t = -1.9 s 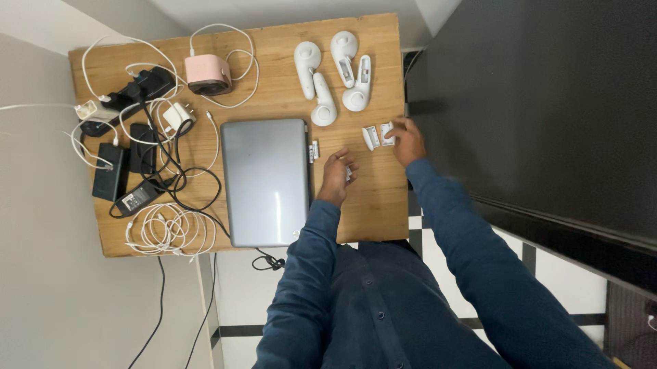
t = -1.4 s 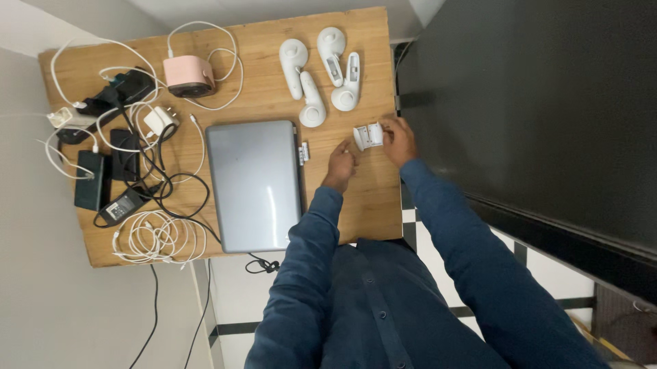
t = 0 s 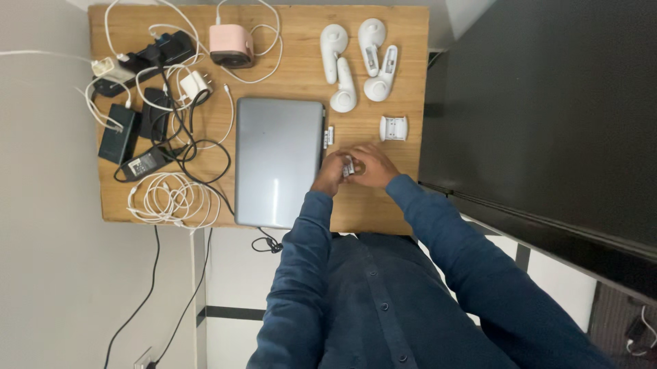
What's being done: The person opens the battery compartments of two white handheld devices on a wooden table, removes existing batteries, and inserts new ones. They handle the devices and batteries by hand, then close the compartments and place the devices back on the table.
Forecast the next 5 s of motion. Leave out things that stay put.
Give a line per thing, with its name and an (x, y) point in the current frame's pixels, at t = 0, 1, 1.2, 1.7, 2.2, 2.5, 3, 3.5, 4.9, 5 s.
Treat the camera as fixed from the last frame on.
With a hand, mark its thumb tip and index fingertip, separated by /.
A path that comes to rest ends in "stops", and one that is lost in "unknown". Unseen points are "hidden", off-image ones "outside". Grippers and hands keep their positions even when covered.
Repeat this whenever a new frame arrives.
pair of white AA batteries: (349, 167) (346, 155) (345, 145) (339, 134) (334, 135) (334, 134) (341, 136) stops
left hand: (348, 161)/(355, 154) (324, 152)/(323, 148) (320, 150)/(318, 145) (317, 148)/(315, 143) (317, 150)/(313, 140) (316, 149)/(312, 140) (317, 151)/(314, 141) (320, 151)/(316, 140) stops
right hand: (348, 180)/(343, 151) (345, 166)/(347, 143) (343, 156)/(348, 133) (337, 146)/(338, 122) (331, 150)/(330, 123) (331, 146)/(330, 122) (339, 153)/(344, 123) (338, 150)/(341, 121) (351, 144)/(349, 124) (351, 144)/(350, 123)

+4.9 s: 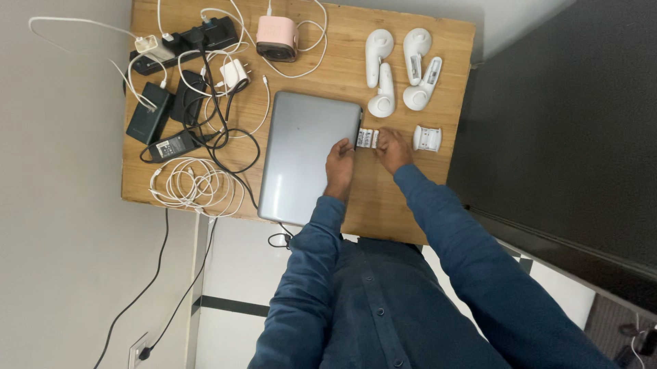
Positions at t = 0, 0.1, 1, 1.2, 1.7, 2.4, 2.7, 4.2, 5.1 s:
white VR controller: (425, 85) (425, 85) (425, 85) (425, 85) (425, 85) (432, 74) (436, 75) (451, 65) (451, 65)
white VR controller: (415, 54) (415, 54) (415, 54) (415, 54) (415, 54) (424, 40) (432, 43) (449, 31) (449, 31)
white battery cover: hidden hidden hidden hidden hidden hidden hidden (385, 70) (388, 84)
left hand: (350, 151)/(346, 140) (350, 150)/(346, 140) (358, 147)/(355, 137) (366, 143)/(365, 133) (394, 101)/(392, 89) (415, 63)/(413, 49) (419, 72)/(415, 56) (366, 80)/(363, 74) (374, 97)/(374, 92)
right hand: (378, 149)/(380, 129) (378, 149)/(380, 129) (385, 151)/(392, 126) (392, 141)/(401, 123) (430, 100)/(449, 86) (429, 80)/(444, 60) (435, 77)/(447, 62) (378, 80)/(398, 67) (384, 102)/(392, 92)

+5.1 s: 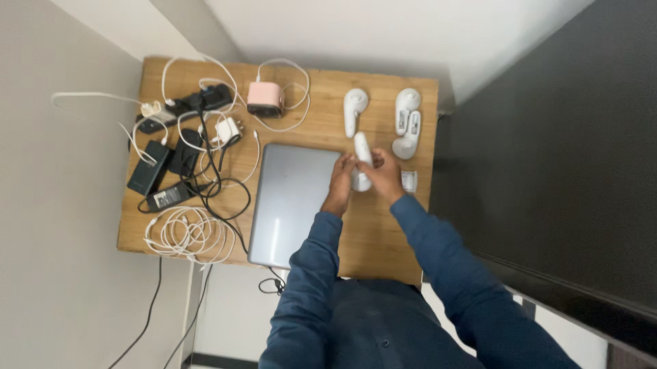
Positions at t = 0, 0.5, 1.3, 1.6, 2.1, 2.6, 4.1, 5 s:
white VR controller: (362, 161) (359, 168) (365, 175) (368, 177) (373, 177) (375, 173) (368, 174) (371, 161)
white battery cover: (361, 148) (355, 153) (369, 160) (372, 161) (371, 159) (373, 152) (388, 156) (391, 161)
left hand: (351, 159)/(351, 155) (356, 162)/(361, 156) (379, 179)/(359, 136) (382, 184)/(364, 137) (390, 177)/(369, 138) (381, 175)/(361, 131) (376, 170)/(368, 153) (372, 154)/(362, 143)
right hand: (359, 163)/(366, 154) (361, 176)/(364, 157) (381, 162)/(379, 139) (383, 161)/(381, 143) (382, 157)/(379, 143) (372, 166)/(378, 148) (393, 154)/(388, 151) (395, 158)/(393, 154)

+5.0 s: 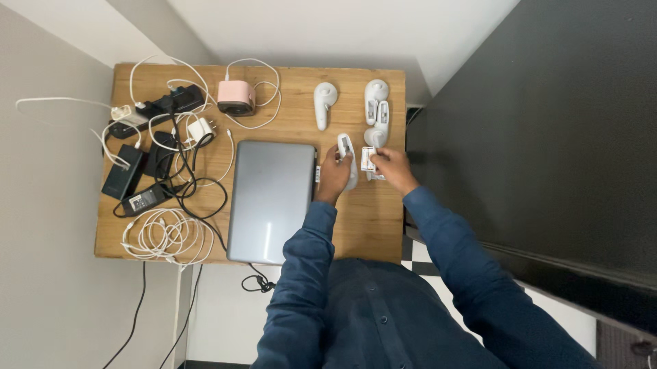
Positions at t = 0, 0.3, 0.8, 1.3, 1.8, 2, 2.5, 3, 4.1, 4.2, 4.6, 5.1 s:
white VR controller: (348, 160) (345, 136) (341, 118) (341, 111) (340, 112) (340, 120) (340, 157) stops
white battery cover: (369, 159) (364, 151) (362, 143) (361, 140) (366, 145) (365, 146) (364, 154) (346, 164) (348, 163) (349, 162) (355, 160) (354, 157)
left hand: (349, 153)/(339, 144) (345, 139)/(343, 135) (342, 130)/(338, 132) (342, 129)/(333, 123) (335, 133)/(326, 127) (336, 144)/(329, 136) (349, 160)/(357, 156) (325, 163)/(331, 158) (349, 167)/(342, 148) (350, 166)/(344, 147) (357, 169)/(350, 141) (355, 163)/(353, 139)
right hand: (372, 156)/(370, 153) (366, 149)/(366, 146) (364, 142)/(365, 139) (363, 138)/(365, 135) (368, 143)/(370, 140) (368, 146)/(368, 142) (366, 154)/(370, 141) (356, 165)/(355, 143) (360, 158)/(349, 153) (359, 156)/(351, 153) (364, 157)/(355, 150) (364, 152)/(355, 152)

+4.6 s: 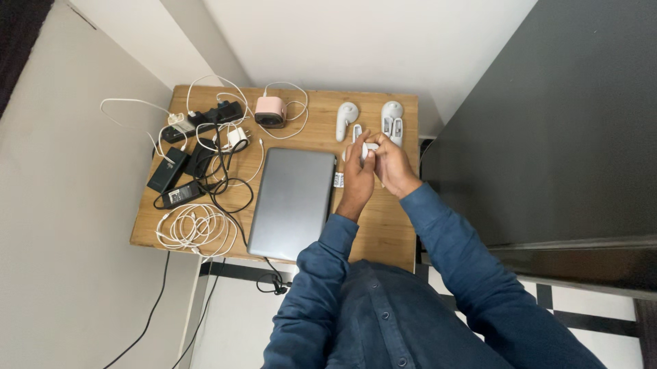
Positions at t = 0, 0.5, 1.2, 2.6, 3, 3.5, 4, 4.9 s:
left hand: (371, 156)/(366, 132) (369, 151)/(368, 134) (359, 146)/(365, 136) (363, 143)/(368, 138) (363, 146)/(366, 140) (358, 150)/(361, 150) (358, 154)/(358, 152) (365, 154)/(357, 126)
right hand: (377, 149)/(369, 143) (377, 146)/(369, 145) (379, 153)/(368, 140) (382, 153)/(370, 136) (377, 147)/(365, 141) (364, 150)/(360, 150) (361, 153)/(360, 154) (376, 142)/(375, 132)

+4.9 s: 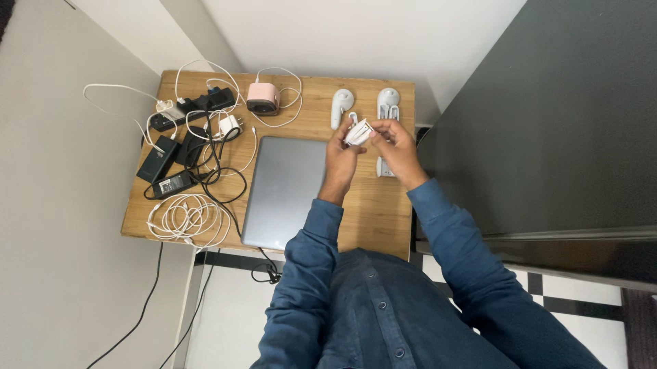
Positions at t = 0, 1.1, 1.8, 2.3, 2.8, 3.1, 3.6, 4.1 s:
white battery cover: (359, 132) (360, 132) (350, 139) (350, 139) (360, 136) (360, 139) (354, 145) (354, 145)
left hand: (360, 145)/(352, 116) (348, 131)/(359, 120) (338, 131)/(353, 133) (338, 138)/(353, 126) (337, 134)/(345, 122) (345, 134)/(348, 122) (349, 138)/(351, 131) (351, 138)/(352, 133)
right hand: (370, 133)/(370, 122) (364, 141)/(364, 123) (352, 148)/(351, 137) (353, 146)/(354, 138) (370, 133)/(357, 136) (371, 135)/(360, 132) (362, 143)/(353, 138) (362, 145)/(355, 137)

